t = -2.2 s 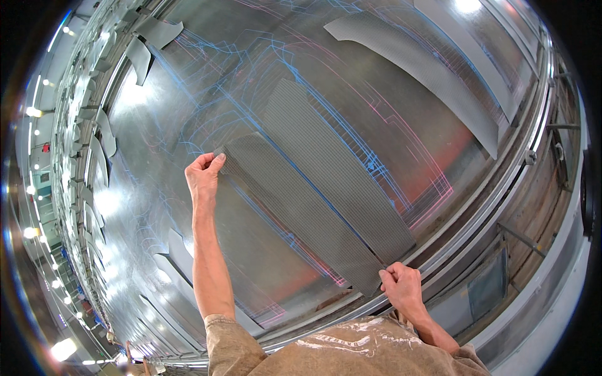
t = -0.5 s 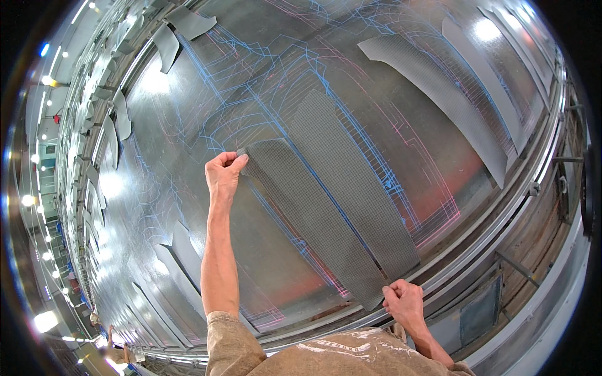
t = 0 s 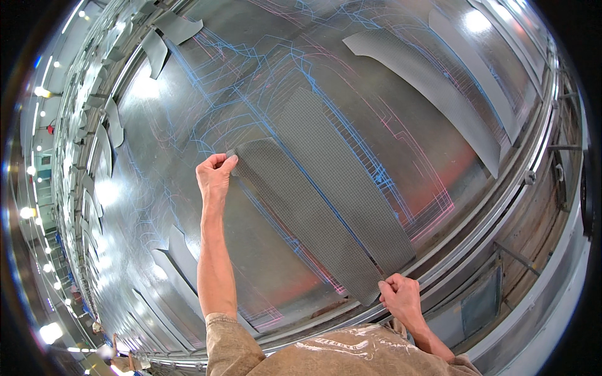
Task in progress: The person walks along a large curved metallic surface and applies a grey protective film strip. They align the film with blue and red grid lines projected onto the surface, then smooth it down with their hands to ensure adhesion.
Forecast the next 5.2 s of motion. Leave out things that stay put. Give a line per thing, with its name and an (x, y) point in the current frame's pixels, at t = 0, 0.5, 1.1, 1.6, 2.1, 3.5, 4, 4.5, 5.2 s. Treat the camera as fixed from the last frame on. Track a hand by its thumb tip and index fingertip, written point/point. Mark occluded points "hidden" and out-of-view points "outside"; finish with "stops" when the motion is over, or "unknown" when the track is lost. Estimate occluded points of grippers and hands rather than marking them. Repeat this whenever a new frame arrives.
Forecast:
grey textured film strip: (307, 217) (307, 224) (312, 227) (312, 226) (314, 221) (310, 218) (325, 224) (327, 205) (313, 233)
left hand: (235, 157)/(231, 158) (231, 157)/(212, 149) (294, 199)/(271, 172) (294, 180)/(272, 153) (271, 155)/(257, 133) unknown
right hand: (382, 283)/(385, 289) (381, 282)/(384, 287) (380, 281)/(383, 287) (381, 281)/(383, 286) (381, 282)/(383, 287) (376, 272)/(380, 273) (380, 267)/(382, 266) (384, 264)/(387, 263) (374, 286)/(379, 291)

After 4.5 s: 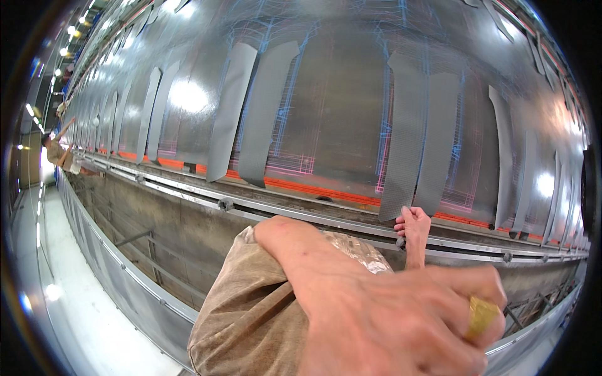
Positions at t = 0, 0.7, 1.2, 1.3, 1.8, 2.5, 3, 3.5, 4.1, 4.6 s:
grey textured film strip: (407, 136) (400, 136) (408, 147) (416, 146) (411, 132) (398, 129) stops
left hand: outside (376, 166)/(375, 181) (392, 71)/(395, 79) (401, 71)/(399, 76) (399, 68)/(391, 73) (391, 60)/(388, 60) stops
right hand: (404, 207)/(402, 210) (402, 207)/(402, 213) (422, 211)/(423, 216) (424, 220)/(424, 222) (411, 227)/(412, 229) (395, 221)/(392, 226) stops

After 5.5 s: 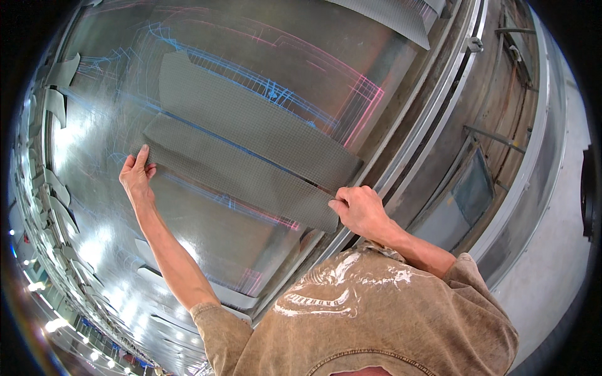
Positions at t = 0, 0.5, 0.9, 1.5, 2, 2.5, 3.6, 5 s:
grey textured film strip: (240, 174) (239, 173) (234, 173) (229, 159) (235, 165) (234, 168) (235, 164) (236, 169)
right hand: (333, 203)/(341, 205) (334, 201)/(341, 202) (334, 199)/(344, 201) (283, 211)/(276, 182) (190, 170)/(174, 126) (195, 185)/(178, 142) (173, 107)/(173, 109) (333, 201)/(339, 196)

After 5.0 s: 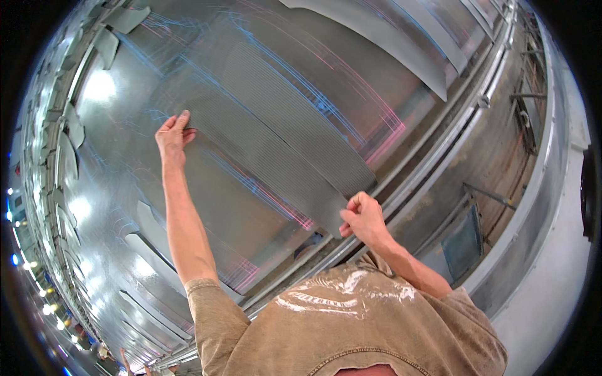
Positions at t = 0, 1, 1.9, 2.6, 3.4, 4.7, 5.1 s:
right hand: (343, 212)/(349, 209) (346, 220)/(352, 216) (343, 218)/(349, 216) (343, 218)/(349, 215) (344, 215)/(350, 214) (225, 177)/(223, 132) (211, 154)/(214, 112)

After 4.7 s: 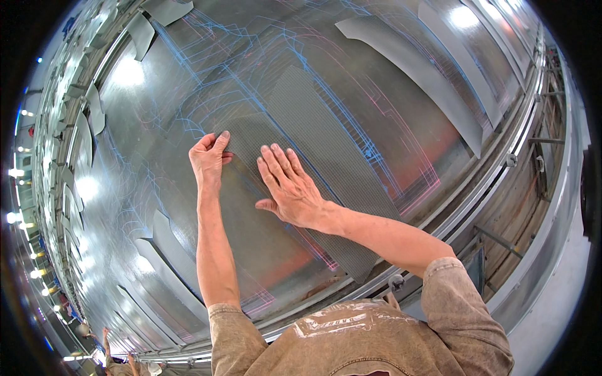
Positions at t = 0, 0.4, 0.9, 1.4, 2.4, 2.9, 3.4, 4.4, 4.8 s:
grey textured film strip: (296, 196) (297, 195) (298, 192) (294, 190) (286, 185) (277, 160) stops
grey textured film strip: (423, 71) (423, 71) (423, 71) (423, 71) (423, 71) (423, 71) (423, 71) (435, 95) (431, 101)
left hand: (227, 131)/(223, 136) (226, 131)/(224, 136) (219, 132)/(216, 129) (279, 166)/(257, 142) (366, 240)/(363, 209) (350, 246)/(378, 233) (385, 251)/(386, 230) (394, 74)/(395, 80) (365, 51)/(359, 55)
right hand: (259, 206)/(263, 159) (247, 180)/(256, 135) (252, 183)/(261, 138) unknown

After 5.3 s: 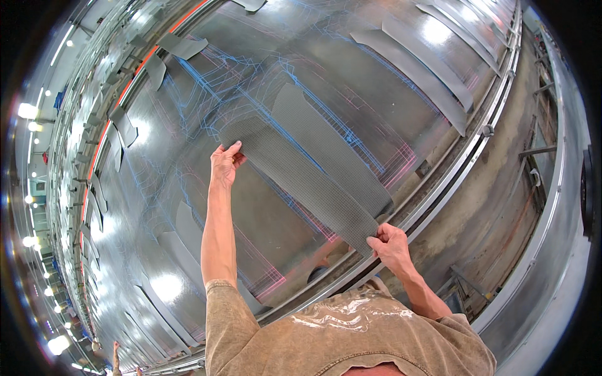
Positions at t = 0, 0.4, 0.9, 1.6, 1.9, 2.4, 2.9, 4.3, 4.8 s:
left hand: (238, 141)/(237, 140) (237, 137)/(235, 141) (236, 135)/(233, 137) (238, 136)/(235, 139) (240, 137)/(235, 140) (237, 136)/(232, 139) (233, 136)/(225, 139) (238, 136)/(232, 139) (241, 136)/(236, 139)

